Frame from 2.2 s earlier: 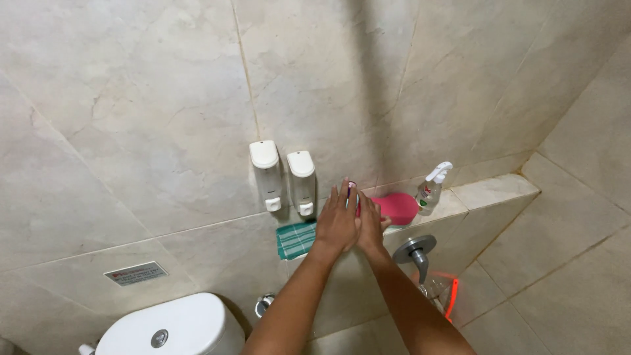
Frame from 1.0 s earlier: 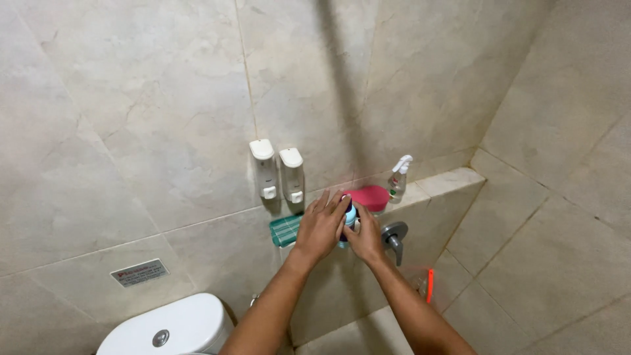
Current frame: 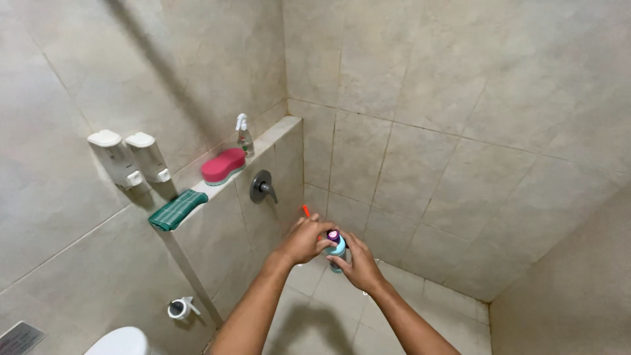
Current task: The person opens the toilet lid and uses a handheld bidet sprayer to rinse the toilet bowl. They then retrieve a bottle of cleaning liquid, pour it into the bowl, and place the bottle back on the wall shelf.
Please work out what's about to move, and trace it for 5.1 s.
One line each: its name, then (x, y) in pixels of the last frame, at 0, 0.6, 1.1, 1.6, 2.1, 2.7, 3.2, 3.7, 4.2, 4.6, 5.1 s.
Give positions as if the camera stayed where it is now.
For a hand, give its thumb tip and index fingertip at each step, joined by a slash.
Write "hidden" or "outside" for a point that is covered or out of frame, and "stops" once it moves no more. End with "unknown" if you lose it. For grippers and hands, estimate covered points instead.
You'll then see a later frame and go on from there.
light blue cleaner bottle: (336, 252) (426, 311) outside outside outside outside outside outside outside outside outside
purple bottle cap: (333, 237) (430, 288) (456, 346) outside outside outside outside outside outside outside outside
left hand: (332, 246)/(336, 230) (422, 305)/(431, 268) outside/(448, 321) outside/(420, 334) outside outside outside outside outside outside outside
right hand: (329, 258)/(337, 230) (418, 312)/(429, 284) outside/(453, 339) outside/(437, 354) outside outside outside outside outside outside outside

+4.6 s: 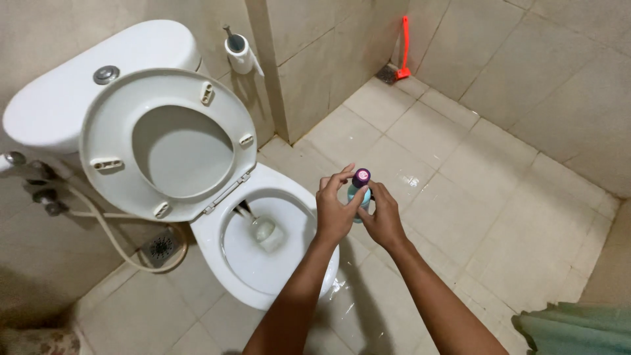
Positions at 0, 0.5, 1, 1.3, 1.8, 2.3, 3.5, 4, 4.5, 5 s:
light blue cleaner bottle: (359, 198) (343, 162) (285, 89) (237, 65) (189, 40) (193, 44) (297, 85) (355, 167) (363, 181) (345, 177)
purple bottle cap: (361, 177) (321, 126) (221, 60) (155, 36) (123, 32) (108, 9) (125, 11) stops
left hand: (366, 190)/(355, 173) (327, 153)/(310, 135) (250, 98)/(225, 76) (192, 75)/(171, 57) (152, 66)/(141, 54) (166, 54)/(138, 25) (302, 77)/(281, 10) (385, 186)/(401, 150) (363, 199)/(373, 176) (356, 199)/(360, 175)
right hand: (357, 206)/(363, 180) (333, 171)/(347, 135) (273, 99)/(287, 58) (226, 75)/(239, 38) (180, 50)/(192, 20) (185, 55)/(195, 24) (290, 123)/(299, 95) (345, 193)/(388, 146) (361, 197)/(384, 159) (351, 203)/(359, 181)

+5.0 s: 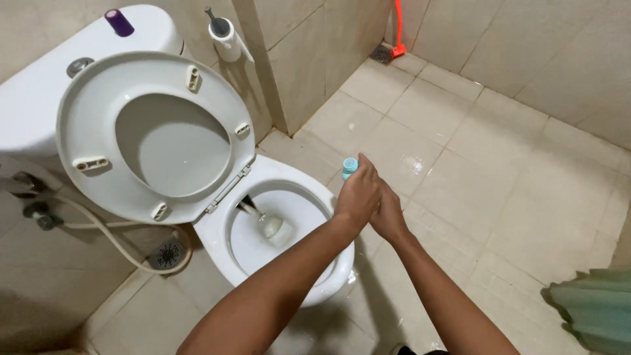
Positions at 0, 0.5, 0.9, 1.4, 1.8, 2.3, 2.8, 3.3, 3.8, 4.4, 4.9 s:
light blue cleaner bottle: (351, 174) (363, 180) (366, 182) (362, 181) (357, 175) (357, 177) (355, 172) (349, 173) (338, 178) (321, 179) (313, 184)
left hand: (365, 194)/(366, 171) (366, 206)/(371, 190) (372, 207)/(380, 189) (371, 206)/(378, 189) (368, 205)/(371, 184) (365, 202)/(371, 186) (368, 199)/(372, 183) (360, 199)/(365, 183) (354, 200)/(356, 181) (338, 202)/(340, 184) (329, 202)/(333, 185)
right hand: (360, 199)/(366, 176) (366, 209)/(372, 189) (370, 216)/(378, 196) (362, 217)/(370, 201) (357, 210)/(364, 194) (360, 212)/(367, 198) (360, 207)/(365, 194) (351, 203)/(360, 190) (347, 207)/(354, 192) (336, 208)/(339, 196) (335, 213)/(336, 194)

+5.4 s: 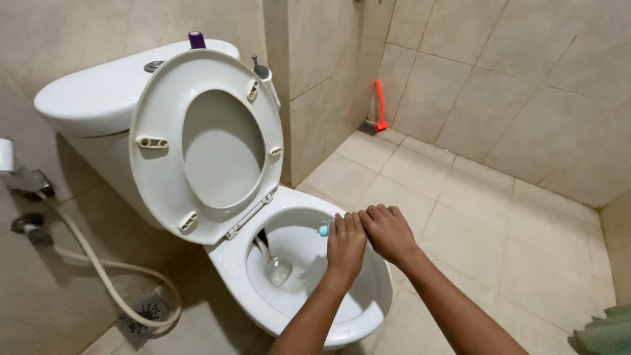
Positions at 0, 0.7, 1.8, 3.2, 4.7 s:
light blue cleaner bottle: (329, 230) (313, 220) (259, 256) (365, 258) (273, 234)
left hand: (352, 233)/(352, 218) (335, 225)/(337, 216) (282, 245)/(281, 243) (369, 255)/(362, 263) (271, 230)/(261, 222)
right hand: (371, 227)/(364, 217) (350, 220)/(346, 214) (295, 236)/(283, 230) (361, 242)/(368, 243) (274, 223)/(269, 216)

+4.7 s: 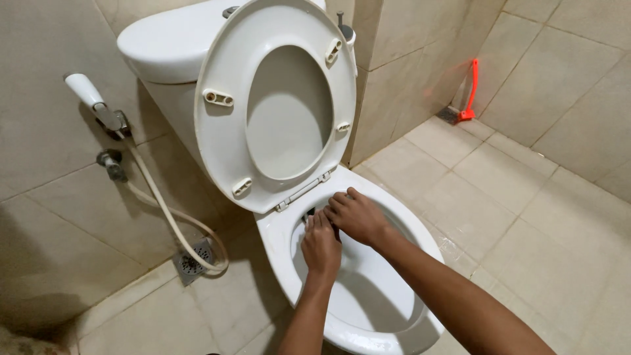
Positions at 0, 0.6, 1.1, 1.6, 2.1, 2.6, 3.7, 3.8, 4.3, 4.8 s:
light blue cleaner bottle: (334, 229) (367, 227) (405, 254) (427, 295) (398, 311) (348, 280) (376, 224) (379, 225) (350, 215) (332, 248)
left hand: (331, 224)/(323, 214) (367, 221)/(362, 208) (408, 247)/(402, 226) (431, 294)/(425, 283) (400, 312)/(387, 298) (345, 279)/(340, 270) (372, 231)/(374, 219) (376, 231)/(378, 220) (350, 224)/(350, 212) (329, 251)/(328, 245)
right hand: (338, 218)/(333, 209) (374, 215)/(375, 211) (412, 238)/(416, 237) (434, 283)/(435, 279) (402, 303)/(396, 296) (353, 277)/(349, 266) (386, 236)/(385, 224) (388, 233)/(388, 223) (361, 226)/(360, 212) (339, 250)/(332, 236)

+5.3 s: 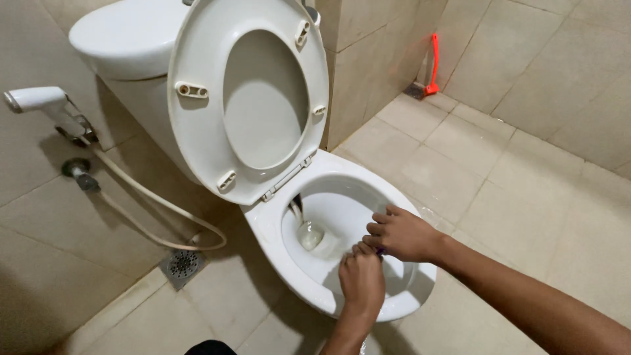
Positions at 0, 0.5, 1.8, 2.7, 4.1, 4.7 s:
light blue cleaner bottle: (379, 252) (417, 241) (326, 200) (398, 219) (330, 232) (374, 203)
left hand: (370, 255)/(367, 255) (416, 241)/(407, 240) (326, 203)/(317, 193) (398, 214)/(394, 206) (326, 232)/(323, 228) (369, 206)/(368, 193)
right hand: (378, 251)/(373, 241) (418, 229)/(417, 227) (334, 197)/(327, 189) (407, 208)/(408, 205) (336, 234)/(328, 221) (380, 207)/(380, 196)

